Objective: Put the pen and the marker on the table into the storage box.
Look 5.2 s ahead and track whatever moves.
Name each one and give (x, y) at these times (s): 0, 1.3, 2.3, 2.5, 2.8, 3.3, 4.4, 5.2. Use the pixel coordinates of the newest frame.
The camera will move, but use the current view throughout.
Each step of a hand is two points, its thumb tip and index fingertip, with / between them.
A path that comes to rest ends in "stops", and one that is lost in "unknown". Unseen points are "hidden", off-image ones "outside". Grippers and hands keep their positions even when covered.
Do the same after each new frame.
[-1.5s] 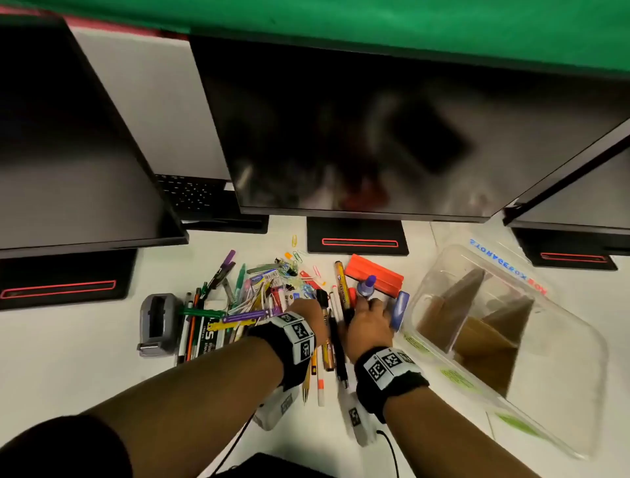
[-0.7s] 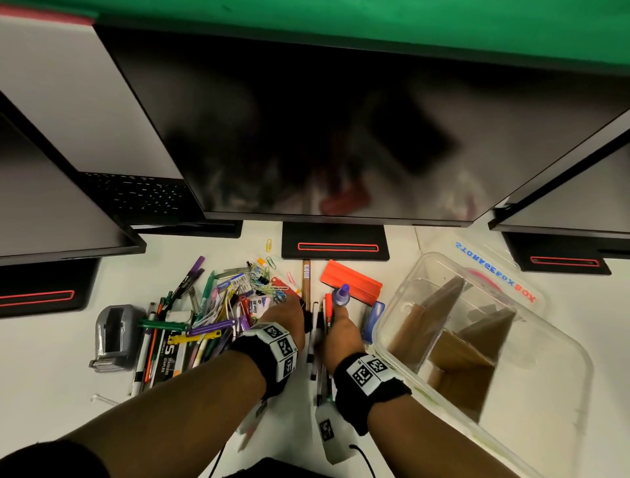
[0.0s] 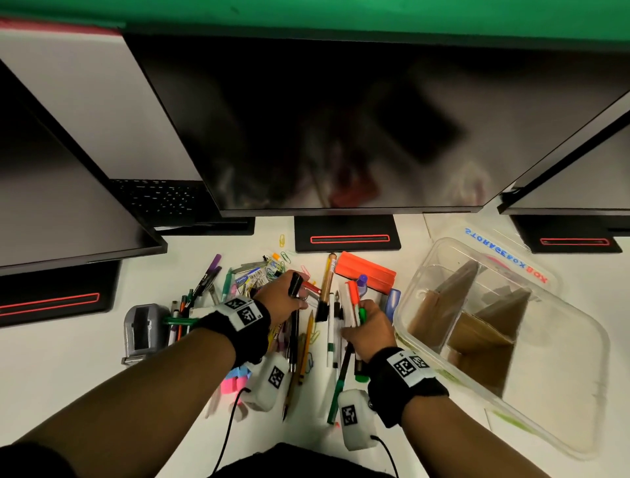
clear plastic storage box: (500, 340) (500, 340) (500, 340) (500, 340) (500, 340) (500, 340) (495, 332) (488, 329)
bunch of markers with orange cap: (357, 325) (364, 277) (441, 288) (418, 293) (403, 305) stops
bunch of black and green pens: (293, 320) (294, 328) (324, 324) (328, 323) (350, 317) (411, 308) stops
left hand: (305, 302)/(306, 281) (341, 309)/(342, 304) (357, 307)/(353, 313) (365, 299)/(360, 307) (393, 290)/(374, 314) (444, 288)/(440, 308) (436, 284)/(423, 274) (427, 287)/(412, 286)
right hand: (344, 329)/(349, 308) (345, 279)/(351, 261) (429, 281)/(430, 281) (414, 290)/(411, 288) (422, 297)/(424, 277) (463, 445)/(450, 384) (473, 390)/(433, 363) (471, 395)/(426, 368)

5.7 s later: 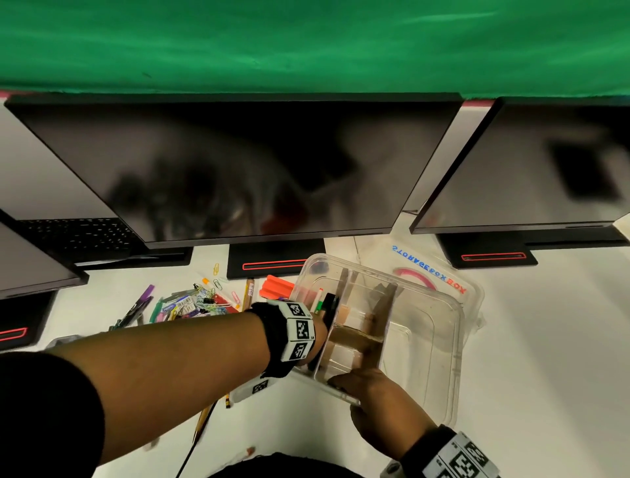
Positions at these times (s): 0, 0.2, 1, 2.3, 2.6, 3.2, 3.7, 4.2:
bunch of white pens and yellow pencils: hidden hidden hidden (244, 322) (245, 321) (241, 330) (251, 345) (253, 330)
bunch of white and purple pens: hidden hidden hidden hidden hidden hidden (219, 337) (155, 312)
left hand: (291, 358)/(293, 350) (314, 327)/(314, 319) (199, 376)/(219, 372) (200, 335)/(200, 325) (202, 346)/(200, 338) (215, 353)/(211, 343) (211, 354)/(206, 349) (159, 323)/(151, 332)
right hand: (358, 397)/(320, 379) (355, 388)/(322, 371) (251, 408)/(246, 401) (247, 329)/(257, 318) (246, 328)/(260, 318) (230, 339)/(247, 336) (241, 362)/(257, 358) (247, 344)/(254, 339)

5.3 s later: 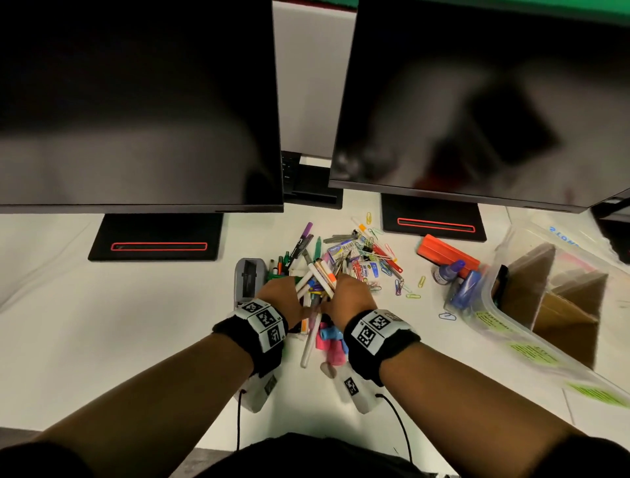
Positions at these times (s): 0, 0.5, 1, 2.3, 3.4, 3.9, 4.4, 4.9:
bunch of white pens and yellow pencils: (325, 281) (337, 280) (395, 269) (495, 283) stops
bunch of white and purple pens: (304, 284) (300, 279) (303, 235) (482, 255) (510, 286) stops
black highlighter with blue cap: hidden hidden hidden hidden (376, 325) (376, 325) (376, 325) (375, 304)
black highlighter with pink cap: (341, 321) (341, 321) (341, 321) (341, 321) (341, 321) (341, 321) (344, 329) (352, 340)
left hand: (316, 307)/(298, 294) (300, 300)/(289, 292) (298, 244)/(291, 246) (496, 279)/(499, 275) (367, 291)/(369, 285) (329, 298)/(337, 282) (340, 308)/(355, 307) (353, 326)/(361, 320)
right hand: (325, 299)/(333, 289) (344, 293)/(347, 282) (381, 274)/(387, 282) (550, 296)/(542, 284) (460, 318)/(441, 304) (363, 358)/(352, 338) (394, 304)/(386, 301) (378, 320)/(386, 311)

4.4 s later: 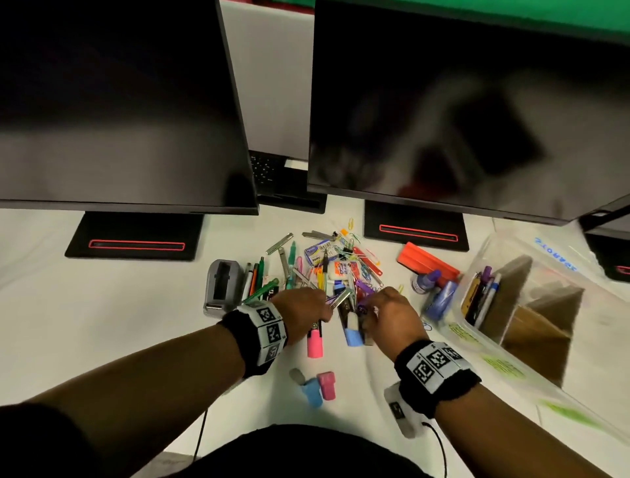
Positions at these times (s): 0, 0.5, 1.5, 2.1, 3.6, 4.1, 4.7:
black highlighter with blue cap: (349, 323) (348, 311) (319, 281) (327, 269) (342, 274) (378, 252) (521, 260)
black highlighter with pink cap: (315, 335) (323, 347) (268, 269) (264, 272) (266, 281) (261, 249) (346, 234)
left hand: (312, 313)/(329, 313) (324, 332)/(333, 327) (260, 266)/(254, 263) (263, 267)/(249, 269) (271, 283)/(255, 286) (268, 254)/(260, 258) (370, 238)/(363, 250)
right hand: (367, 312)/(360, 308) (351, 327)/(361, 319) (328, 289)/(325, 278) (330, 277)/(335, 275) (346, 285)/(353, 277) (362, 264)/(363, 262) (489, 271)/(488, 268)

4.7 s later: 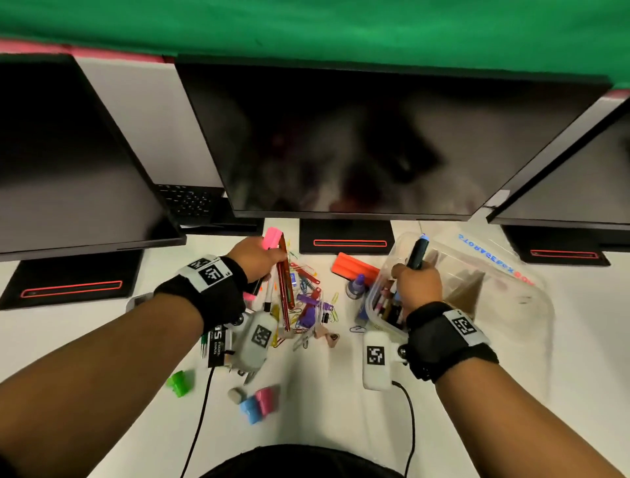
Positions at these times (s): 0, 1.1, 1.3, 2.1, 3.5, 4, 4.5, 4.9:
clear plastic storage box: (468, 301) (463, 317) (464, 316) (464, 309) (452, 311) stops
black highlighter with blue cap: (417, 254) hidden hidden (391, 285) stops
black highlighter with pink cap: (266, 251) (421, 254) (423, 257) (408, 282) stops
dark green pen: hidden hidden hidden hidden (204, 300) (186, 300) (185, 286) (175, 284)
teal pen: (236, 282) (236, 282) (236, 282) (236, 282) (236, 282) (226, 281) (291, 255) (291, 264)
pile of paper clips and small stationery: (300, 301) (300, 301) (300, 301) (300, 301) (299, 284) (304, 281) (292, 297) (287, 304)
left hand: (285, 252)/(276, 263) (428, 263)/(418, 260) (430, 272)/(422, 261) (298, 268)/(303, 266) (201, 314)/(202, 294) (191, 306)/(194, 307) (186, 295)/(197, 293) (181, 296)/(185, 295)
right hand: (395, 268)/(395, 265) (418, 371)/(412, 316) (419, 371)/(414, 313) (412, 345)/(402, 318) (243, 297)/(241, 299) (231, 289)/(237, 272) (298, 264)/(297, 260) (294, 276)/(302, 270)

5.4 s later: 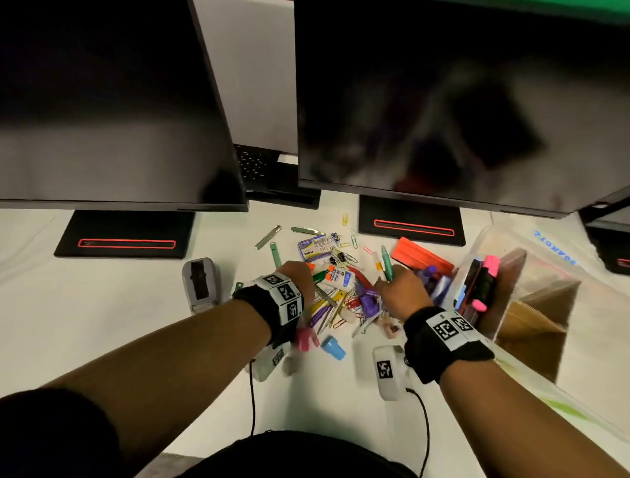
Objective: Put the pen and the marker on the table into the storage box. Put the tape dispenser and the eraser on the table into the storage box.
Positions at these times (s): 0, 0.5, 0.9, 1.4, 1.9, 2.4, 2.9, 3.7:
dark green pen: (317, 278) (311, 272) (297, 253) (267, 264) (321, 279) (396, 273) (491, 264) (492, 264)
teal pen: (387, 266) (399, 287) (368, 295) (347, 334) (363, 292) (406, 291) (478, 290) (477, 289)
pink pen: hidden hidden hidden (278, 270) (332, 290) (409, 276) hidden hidden
left hand: (307, 282)/(302, 276) (304, 287)/(295, 264) (300, 264)/(296, 271) (275, 280)/(273, 282) (337, 269)/(345, 273) (351, 265)/(351, 272) (310, 307)/(315, 293) (214, 289)/(217, 262)
right hand: (375, 280)/(381, 284) (394, 300)/(396, 305) (362, 309)/(365, 295) (360, 347)/(340, 309) (338, 274)/(335, 279) (385, 265)/(384, 276) (471, 270)/(487, 266) (320, 439)/(313, 432)

